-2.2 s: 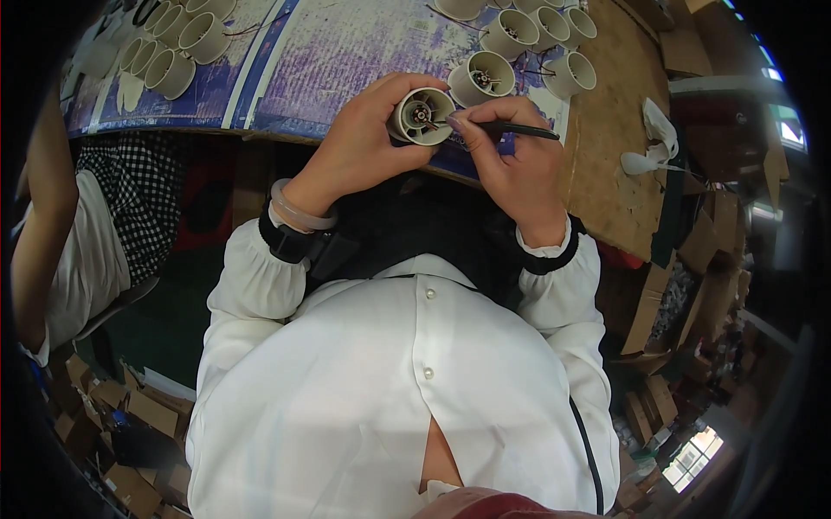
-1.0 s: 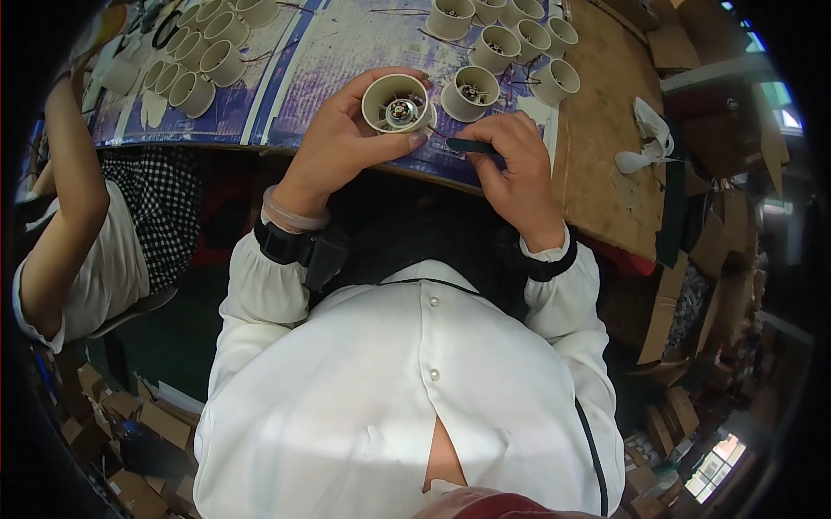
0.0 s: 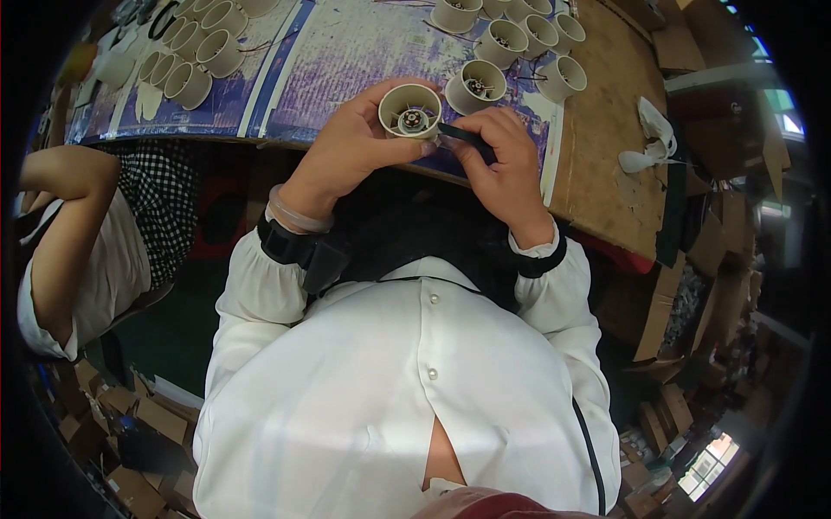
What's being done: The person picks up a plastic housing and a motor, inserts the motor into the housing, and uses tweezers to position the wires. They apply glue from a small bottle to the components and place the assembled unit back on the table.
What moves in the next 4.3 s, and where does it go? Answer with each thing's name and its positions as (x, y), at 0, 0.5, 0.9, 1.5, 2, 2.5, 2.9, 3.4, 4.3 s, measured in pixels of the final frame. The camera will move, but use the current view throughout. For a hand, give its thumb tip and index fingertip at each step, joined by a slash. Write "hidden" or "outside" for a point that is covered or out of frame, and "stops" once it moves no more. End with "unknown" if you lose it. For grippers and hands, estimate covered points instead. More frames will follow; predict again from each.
dark teal tweezers: (470, 139) (465, 146) (452, 161) (542, 141) (501, 115) (477, 108) (481, 101) stops
left hand: (424, 149)/(433, 90) (424, 116)/(425, 69) (427, 118)/(423, 73) (423, 139)/(421, 89) (418, 138)/(422, 87) (419, 138)/(422, 86) (419, 139)/(422, 86) (422, 135)/(413, 90) (422, 136)/(413, 92)
right hand: (457, 141)/(458, 128) (465, 148)/(460, 136) (467, 154)/(455, 137) (518, 139)/(505, 128) (470, 118)/(478, 100) (442, 113)/(449, 104) (442, 110)/(453, 101) (446, 107)/(456, 101) (451, 108)/(461, 99)

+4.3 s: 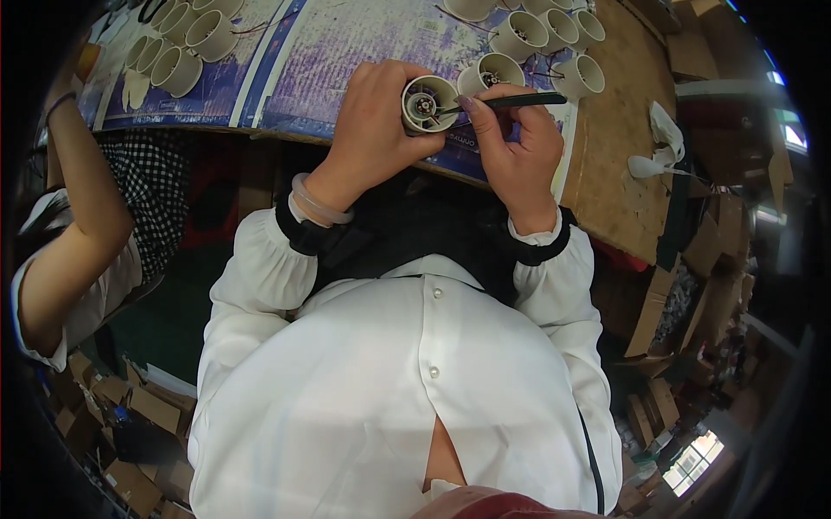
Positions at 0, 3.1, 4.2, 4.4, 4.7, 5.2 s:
cream cylindrical plastic housing with motor: (430, 105) (432, 106) (408, 84) (420, 93) (445, 105) (462, 116)
dark teal tweezers: (504, 101) (500, 109) (472, 148) (475, 158) (554, 118) (544, 39)
left hand: (432, 129)/(426, 83) (432, 131)/(430, 81) (439, 114)/(422, 66) (449, 120)/(431, 73) (463, 127)/(441, 77) (487, 153)/(475, 77)
right hand: (468, 103)/(479, 95) (461, 110)/(472, 102) (478, 149)/(475, 131) (488, 158)/(481, 140) (543, 119)/(547, 96) (542, 50)/(543, 34)

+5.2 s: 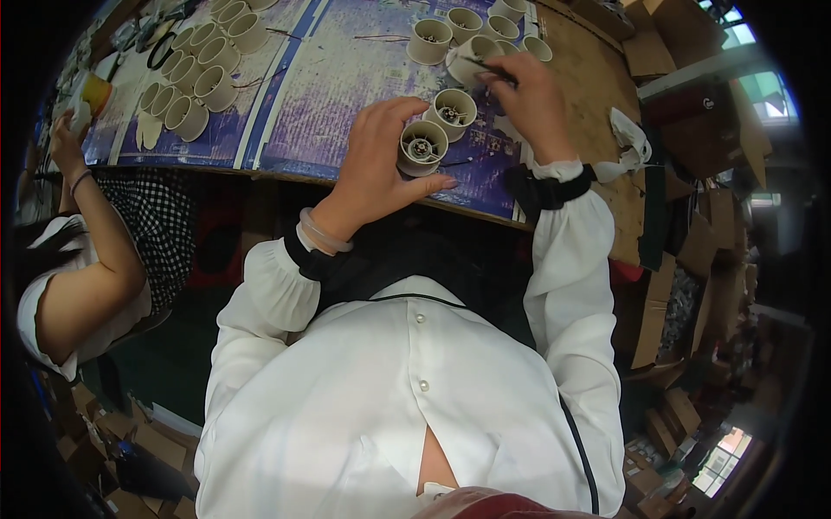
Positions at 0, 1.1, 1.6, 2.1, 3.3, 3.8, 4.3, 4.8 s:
cream cylindrical plastic housing with motor: (422, 148) hidden (355, 116) stops
cream cylindrical plastic housing with motor: (452, 113) (394, 86) stops
cream cylindrical plastic housing with motor: (474, 61) (474, 122) (445, 153) (430, 139) (430, 129) (427, 135) (418, 150) (419, 140)
dark teal tweezers: (491, 69) (524, 144) (537, 159) (488, 188) (481, 173) (480, 174) (462, 187) (474, 175)
left hand: (448, 177)/(427, 112) (404, 102)/(400, 64) (447, 201)/(468, 120) (449, 174)/(436, 108) (444, 147)/(427, 95) (439, 161)/(423, 100) (436, 173)/(425, 117) (426, 145)/(422, 109)
right hand: (490, 79)/(490, 64) (513, 147)/(500, 131) (495, 172)/(496, 144) (470, 175)/(471, 164) (471, 171)/(474, 160) (468, 171)/(470, 161) (467, 187)/(460, 178) (470, 175)/(466, 165)

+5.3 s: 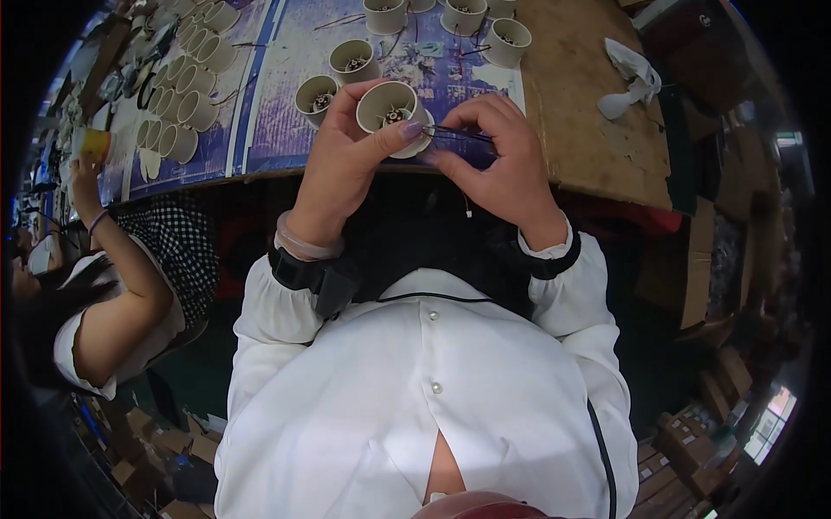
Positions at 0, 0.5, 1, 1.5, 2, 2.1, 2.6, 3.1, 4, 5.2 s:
dark teal tweezers: (465, 135) (447, 158) (445, 185) (522, 115) (538, 95) (488, 101) (469, 93) (467, 97) (468, 98) (479, 110)
left hand: (409, 126)/(392, 85) (392, 112)/(394, 84) (427, 136)/(411, 91) (421, 139)/(406, 87) stops
right hand: (450, 140)/(452, 124) (450, 149)/(446, 140) (452, 160)/(447, 152) (498, 113)/(484, 106) (483, 99)/(486, 84) (456, 105)/(459, 91) (433, 109)/(438, 97) (430, 110)/(436, 100) (429, 111)/(436, 102) (430, 113)/(438, 106)

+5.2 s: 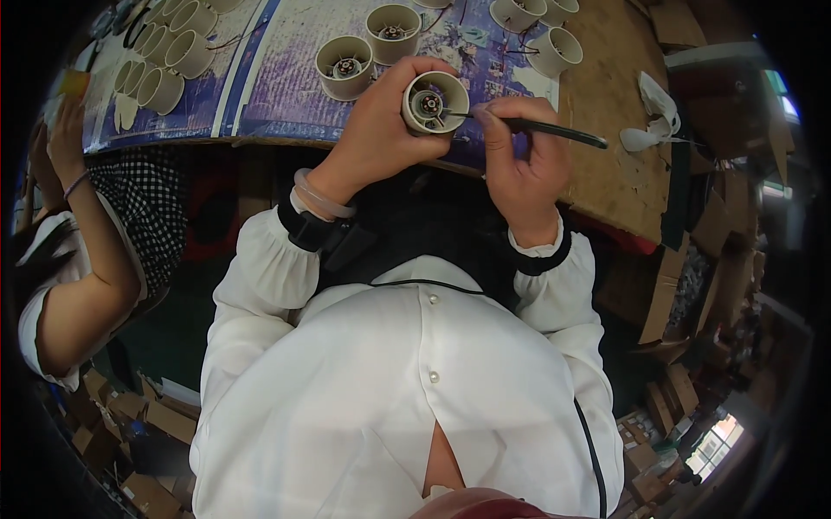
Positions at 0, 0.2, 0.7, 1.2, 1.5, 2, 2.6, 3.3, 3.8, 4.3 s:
dark teal tweezers: (526, 125) (516, 117) (511, 108) (514, 114) (513, 115) (519, 119) (510, 122) (520, 117) (511, 114) (507, 120)

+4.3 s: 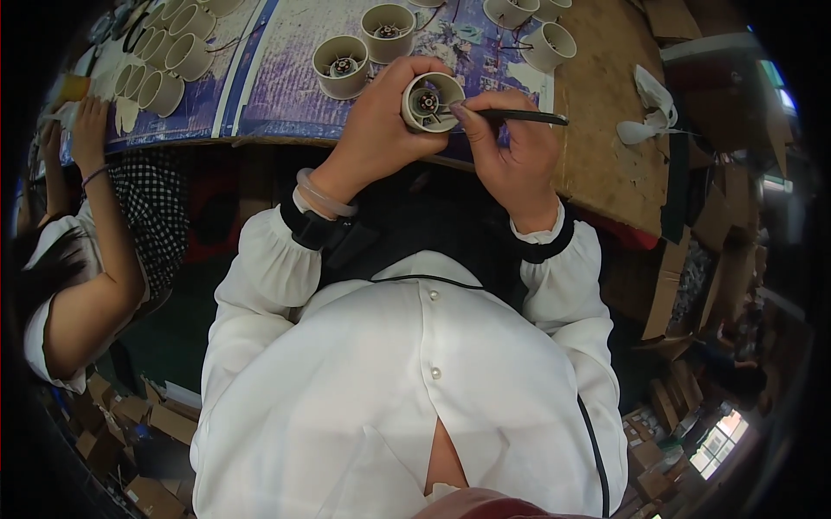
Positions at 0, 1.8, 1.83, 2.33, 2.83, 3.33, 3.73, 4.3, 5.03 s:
cream cylindrical plastic housing with motor: (434, 104) (415, 95) (417, 95) (398, 75) (336, 69) (339, 73) (340, 77) (344, 78) (395, 111)
dark teal tweezers: (503, 114) (537, 104) stops
small white glue bottle with long nozzle: (632, 132) (632, 132) (632, 132) (597, 119) (571, 152) (523, 146) (520, 144) (522, 151) (557, 173)
left hand: (444, 131)/(440, 74) (438, 121)/(428, 68) (440, 121)/(429, 68) (425, 114)/(406, 46) (358, 100)/(333, 32) (351, 99)/(328, 34) (351, 103)/(331, 39) (373, 112)/(332, 42) (422, 154)/(388, 71)
right hand: (459, 112)/(469, 104) (618, 148)/(625, 149) (629, 148)/(636, 151) (583, 123)/(591, 109) (553, 163)/(556, 128) (511, 152)/(514, 129) (516, 147)/(517, 125) (506, 158)/(521, 133) (539, 181)/(557, 156)

